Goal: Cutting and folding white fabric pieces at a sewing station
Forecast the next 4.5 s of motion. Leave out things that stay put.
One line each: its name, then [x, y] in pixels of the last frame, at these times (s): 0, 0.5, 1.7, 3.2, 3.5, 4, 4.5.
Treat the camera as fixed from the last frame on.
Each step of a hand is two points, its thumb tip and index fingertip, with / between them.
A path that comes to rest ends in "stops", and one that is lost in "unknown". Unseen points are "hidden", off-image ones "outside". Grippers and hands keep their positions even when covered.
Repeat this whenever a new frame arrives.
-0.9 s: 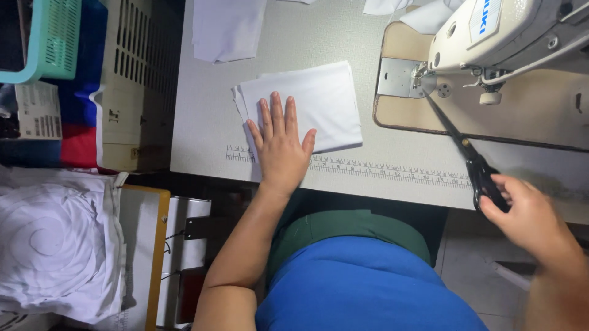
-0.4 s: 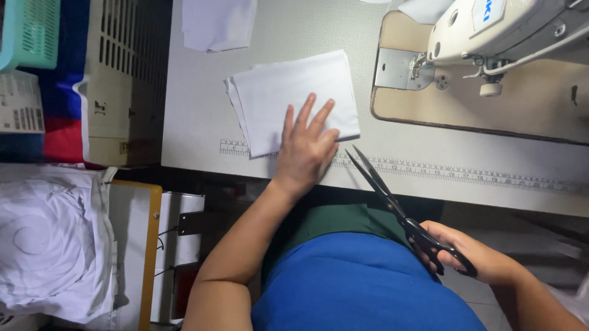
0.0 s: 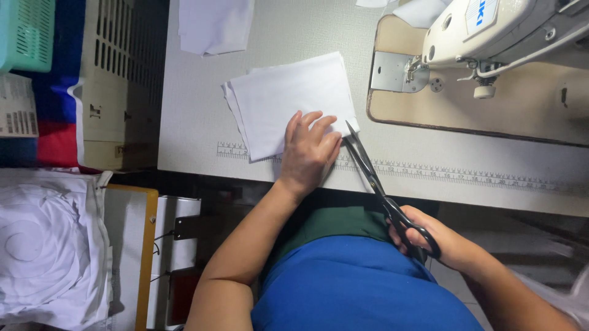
black-handled scissors: [382, 193] [367, 177] [366, 171] [367, 173] [363, 164] [365, 169] [363, 169]
left hand: [340, 136]/[334, 139] [341, 137]/[339, 138] [320, 138]/[295, 104] [310, 141]/[295, 100] [310, 140]/[296, 100] [305, 141]/[296, 98] [302, 140]/[298, 97]
right hand: [409, 232]/[391, 228] [377, 210]/[368, 211] [371, 199]/[363, 203] [372, 207]/[374, 210] [365, 195]/[366, 199] [368, 207]/[373, 209] [369, 205]/[369, 206]

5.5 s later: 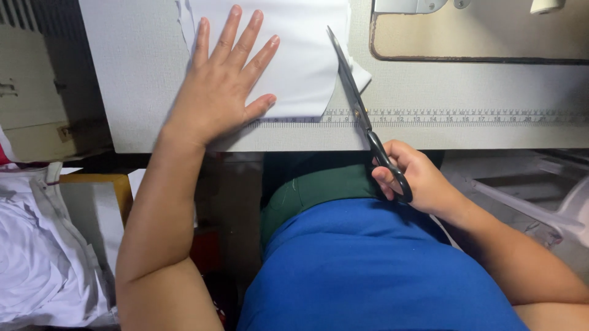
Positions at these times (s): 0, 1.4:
left hand: [276, 97]/[279, 36] [322, 108]/[304, 51]

